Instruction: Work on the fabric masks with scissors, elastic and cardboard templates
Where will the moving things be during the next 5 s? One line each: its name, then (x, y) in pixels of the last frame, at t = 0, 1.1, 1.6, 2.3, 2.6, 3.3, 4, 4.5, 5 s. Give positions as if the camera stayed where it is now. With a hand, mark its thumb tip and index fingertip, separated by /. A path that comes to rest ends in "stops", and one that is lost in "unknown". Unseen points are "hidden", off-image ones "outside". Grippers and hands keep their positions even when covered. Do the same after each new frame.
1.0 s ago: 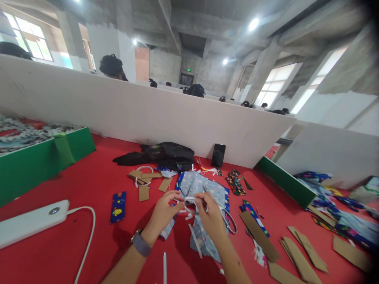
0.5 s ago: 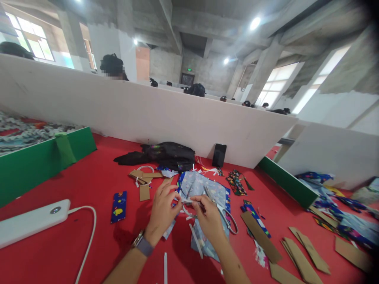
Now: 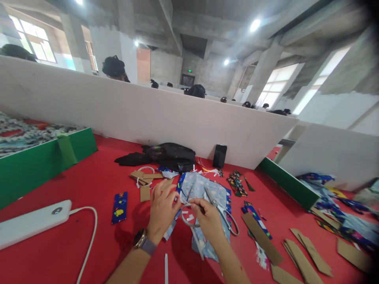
small blue patterned fabric piece: (170, 230) (170, 230) (170, 230) (170, 230) (172, 228) (174, 229) (179, 229) stops
curled white tape strip: (185, 210) (199, 210) hidden hidden hidden hidden hidden hidden hidden
left hand: (178, 198)/(180, 199) (173, 196)/(173, 198) (181, 203)/(183, 204) (171, 202)/(170, 208) (173, 204)/(173, 211) (178, 211)/(180, 203) (183, 212)/(187, 201) (183, 213)/(188, 208) (183, 213)/(190, 209)
right hand: (194, 204)/(189, 203) (202, 208)/(199, 203) (190, 208)/(189, 209) (192, 208)/(189, 211) (183, 210)/(184, 213) (185, 208)/(186, 211) (190, 212)/(189, 215) (191, 211)/(192, 216) unknown

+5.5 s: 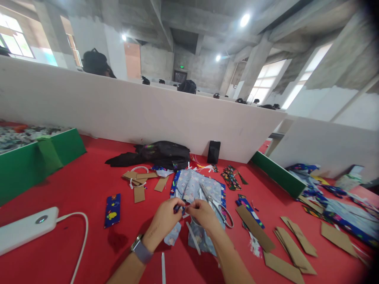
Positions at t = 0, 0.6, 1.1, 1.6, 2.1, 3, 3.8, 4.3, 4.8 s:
small blue patterned fabric piece: (174, 230) (172, 227) (174, 226) (174, 226) (172, 224) (173, 227) (170, 222) stops
curled white tape strip: hidden hidden hidden hidden hidden (194, 210) (186, 205) (188, 208) (191, 212)
left hand: (179, 211)/(185, 207) (183, 207)/(184, 202) (184, 208)/(184, 202) (184, 207)/(183, 192) (183, 207)/(186, 206) (183, 208)/(185, 209) (176, 205)/(178, 206) (173, 202)/(173, 205) (175, 202)/(175, 204)
right hand: (187, 209)/(191, 212) (189, 203)/(189, 205) (188, 204)/(190, 206) (188, 202)/(190, 206) (189, 201)/(187, 205) (196, 195)/(195, 194) (191, 203)/(185, 204) (181, 221)/(175, 212) (199, 202)/(198, 202)

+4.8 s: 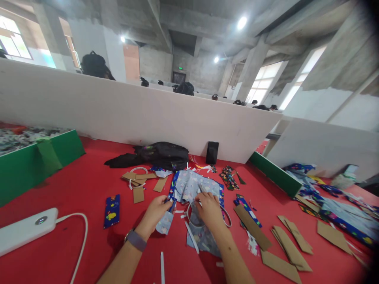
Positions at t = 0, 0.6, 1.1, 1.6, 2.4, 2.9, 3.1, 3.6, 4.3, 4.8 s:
small blue patterned fabric piece: (166, 219) (171, 219) (172, 220) (174, 222) (176, 224) (176, 225) (176, 225) (177, 226) (172, 226) (173, 231)
curled white tape strip: (189, 211) (188, 197) (185, 198) (185, 202) (184, 202) stops
left hand: (174, 202)/(174, 205) (178, 199)/(180, 198) (179, 200)/(182, 199) (180, 203)/(182, 206) unknown
right hand: (198, 202)/(197, 202) (191, 199)/(188, 196) (191, 197)/(188, 196) (191, 201)/(189, 202) (189, 200)/(187, 204) (189, 201)/(187, 205) (188, 202)/(186, 206) (188, 203)/(185, 206) (188, 205)/(186, 206) (187, 207)/(183, 204)

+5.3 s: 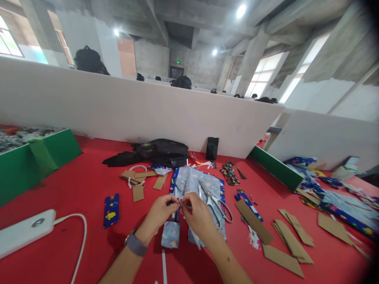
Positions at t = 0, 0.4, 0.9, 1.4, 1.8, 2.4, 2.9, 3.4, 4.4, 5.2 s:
small blue patterned fabric piece: (172, 230) (169, 227) (169, 226) (170, 225) (169, 224) (166, 212) (169, 219) (169, 222) (175, 206) (180, 203)
curled white tape strip: (181, 200) (185, 192) (185, 188) (184, 186) (183, 185) (190, 198) hidden hidden hidden hidden
left hand: (179, 205)/(180, 206) (177, 201)/(178, 204) (176, 200)/(176, 202) (176, 198)/(176, 201) (176, 198)/(175, 201) (168, 190)/(169, 192) (172, 196)/(171, 197) (175, 196)/(175, 198) (179, 198)/(176, 196) (182, 205)/(182, 207)
right hand: (186, 205)/(183, 203) (183, 204)/(180, 205) (181, 204)/(177, 207) (181, 205)/(176, 207) (181, 206)/(175, 208) (194, 195)/(192, 196) (181, 200)/(178, 204) (178, 206)/(178, 209) (184, 197)/(183, 199) (188, 201)/(190, 191)

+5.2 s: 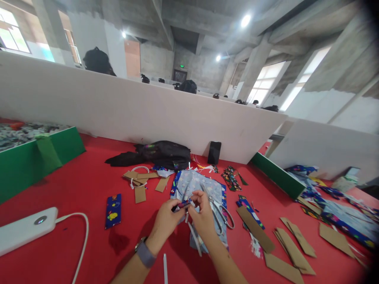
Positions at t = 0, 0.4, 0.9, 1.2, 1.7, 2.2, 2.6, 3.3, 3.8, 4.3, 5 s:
left hand: (185, 208)/(184, 211) (185, 203)/(178, 191) (180, 200)/(180, 196) (183, 202)/(180, 197) (185, 205)/(182, 199) (183, 204)/(180, 199) (183, 203)/(179, 198) (182, 203)/(179, 196) (182, 205)/(180, 201) stops
right hand: (191, 205)/(193, 194) (199, 199)/(203, 193) (194, 202)/(197, 194) (191, 204)/(195, 194) (190, 204)/(193, 195) (191, 202)/(195, 192) (192, 201)/(194, 193) (189, 206)/(187, 197) (190, 206)/(184, 201) (188, 206)/(184, 205) (188, 206)/(185, 208)

